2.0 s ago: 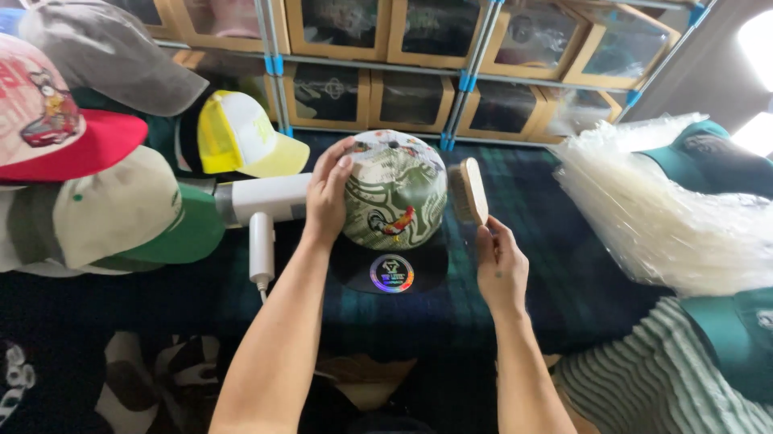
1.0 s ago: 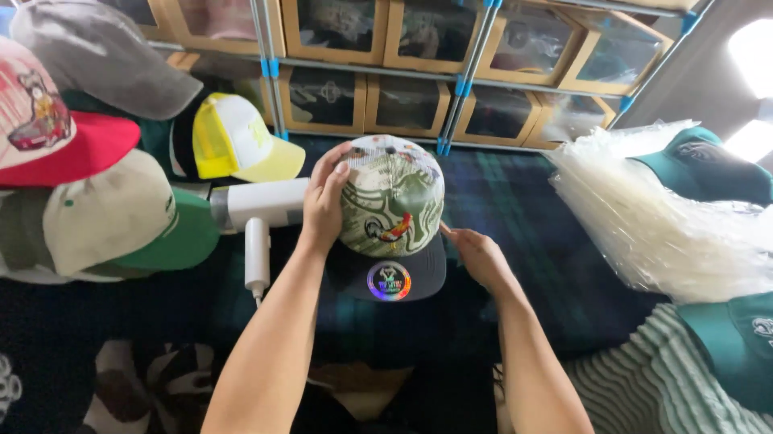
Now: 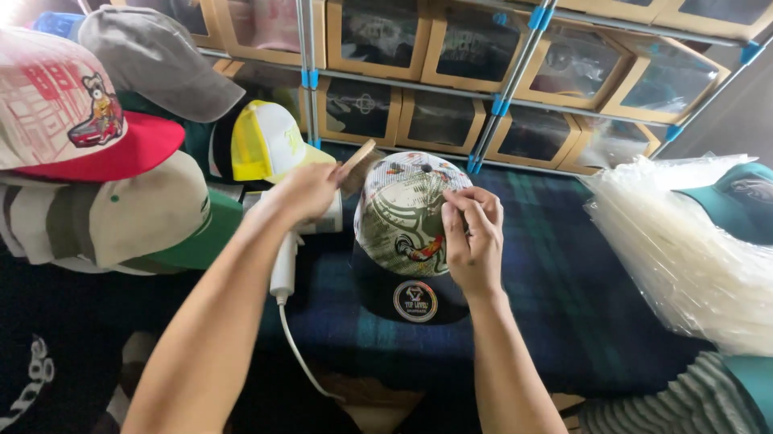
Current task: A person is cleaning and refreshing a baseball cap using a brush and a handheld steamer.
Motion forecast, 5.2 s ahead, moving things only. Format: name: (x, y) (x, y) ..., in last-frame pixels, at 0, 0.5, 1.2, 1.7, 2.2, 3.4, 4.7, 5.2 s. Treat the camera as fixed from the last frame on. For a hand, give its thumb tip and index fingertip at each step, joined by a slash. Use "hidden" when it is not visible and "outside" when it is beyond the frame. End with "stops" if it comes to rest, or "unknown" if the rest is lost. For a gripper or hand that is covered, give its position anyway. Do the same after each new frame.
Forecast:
wooden bristle brush: (354, 165) (382, 148) (392, 146) (370, 152) (342, 156) (428, 128) (346, 212) (392, 163)
left hand: (342, 181)/(341, 185) (377, 149)/(377, 154) (376, 148)/(371, 163) (348, 153)/(346, 172) (323, 154)/(322, 160) (396, 131)/(395, 144) (339, 235)/(341, 221) (377, 188)/(381, 174)
right hand: (445, 210)/(442, 198) (439, 203)/(439, 198) (439, 208)/(439, 199) (445, 201)/(445, 204) (440, 189)/(456, 206) (438, 190)/(453, 193) (435, 172)/(428, 160) (440, 169)/(431, 164)

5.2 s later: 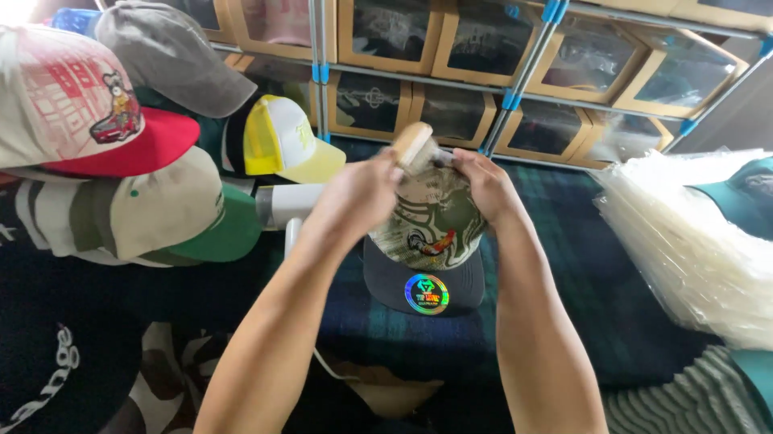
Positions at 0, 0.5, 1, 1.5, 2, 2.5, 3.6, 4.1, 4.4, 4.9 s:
wooden bristle brush: (409, 148) (364, 190) (351, 228) (431, 159) (403, 124) (446, 138) (369, 176) (381, 252) (394, 255) (412, 206)
left hand: (393, 174)/(397, 159) (357, 217)/(360, 211) (344, 238)/(349, 250) (389, 175)/(404, 150) (379, 143)/(379, 151) (424, 127)/(413, 141) (352, 220)/(350, 187) (348, 253)/(353, 238) (352, 250)/(356, 237) (376, 235)/(379, 224)
right hand: (456, 156)/(447, 151) (453, 161)/(448, 150) (451, 159)/(447, 148) (455, 163)/(443, 149) (478, 165)/(469, 153) (491, 177)/(478, 169) (465, 163)/(456, 156) stops

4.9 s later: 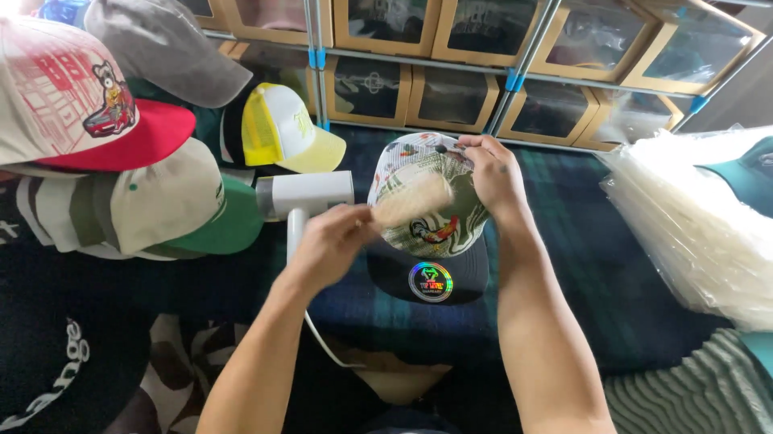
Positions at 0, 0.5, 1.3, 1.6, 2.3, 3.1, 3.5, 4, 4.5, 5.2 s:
wooden bristle brush: (408, 201) (368, 156) (351, 226) (412, 158) (351, 199) (355, 179) (356, 187) (397, 131) (354, 203) (359, 163)
left hand: (374, 231)/(376, 221) (355, 181)/(352, 180) (350, 255)/(348, 238) (386, 193)/(391, 162) (343, 221)/(346, 203) (340, 212)/(340, 195) (342, 215)/(346, 203) (378, 151)/(381, 157) (342, 222)/(345, 217) (340, 171)/(344, 172)

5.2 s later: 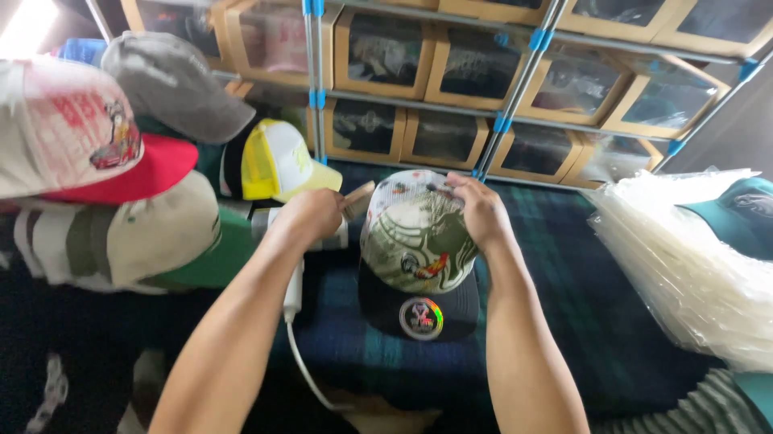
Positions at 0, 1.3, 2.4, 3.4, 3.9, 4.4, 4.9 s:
wooden bristle brush: (356, 199) (426, 152) hidden (408, 159) (404, 167) (353, 216) (342, 237)
left hand: (338, 207)/(342, 208) (395, 150)/(400, 146) (375, 192)/(371, 199) (376, 180)/(380, 188) (368, 200)/(382, 176) (345, 254)/(342, 229) (334, 266)/(336, 238)
right hand: (457, 192)/(443, 177) (482, 212)/(465, 210) (480, 213)/(475, 206) (447, 192)/(440, 178) (450, 194)/(442, 177) stops

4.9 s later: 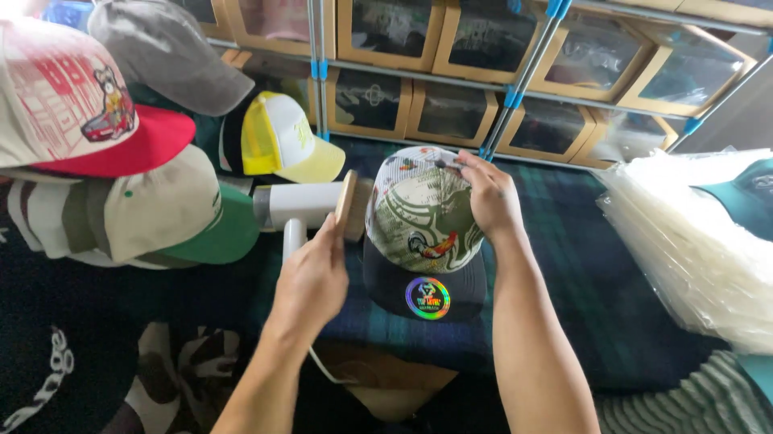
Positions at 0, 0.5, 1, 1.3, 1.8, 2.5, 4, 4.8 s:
wooden bristle brush: (350, 209) (354, 226) (439, 203) (483, 161) (497, 188) (454, 124) (517, 214) (459, 140)
left hand: (342, 239)/(343, 210) (339, 253)/(340, 225) (426, 265)/(423, 235) (427, 256)/(451, 223) (406, 166)/(403, 147) (404, 173)/(402, 149) stops
right hand: (468, 167)/(459, 149) (475, 166)/(467, 150) (427, 269)/(453, 220) (480, 234)/(507, 195) (516, 207)/(515, 198) (496, 155)/(489, 143) (520, 265)/(525, 239) (486, 178)/(475, 170)

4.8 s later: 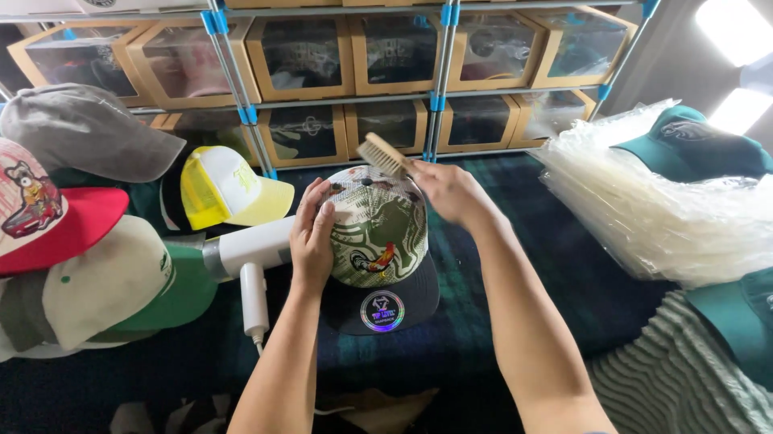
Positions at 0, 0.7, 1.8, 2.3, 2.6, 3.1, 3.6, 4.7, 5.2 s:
wooden bristle brush: (385, 158) (449, 215) (381, 330) (414, 305) (438, 292) (493, 226) (348, 287) (279, 282) (289, 281)
left hand: (331, 203)/(330, 183) (327, 201)/(330, 184) (324, 205)/(329, 186) (323, 204)/(327, 185) (323, 202)/(325, 183) (306, 240)/(314, 230) (343, 335)/(352, 338) (244, 305)/(245, 309) (266, 299)/(263, 299)
right hand: (418, 188)/(409, 182) (465, 266)/(460, 241) (433, 336)/(427, 316) (460, 315)/(453, 300) (478, 296)/(475, 287) (507, 282)/(508, 274) (451, 312)/(447, 290) (458, 304)/(446, 279) (458, 305)/(443, 280)

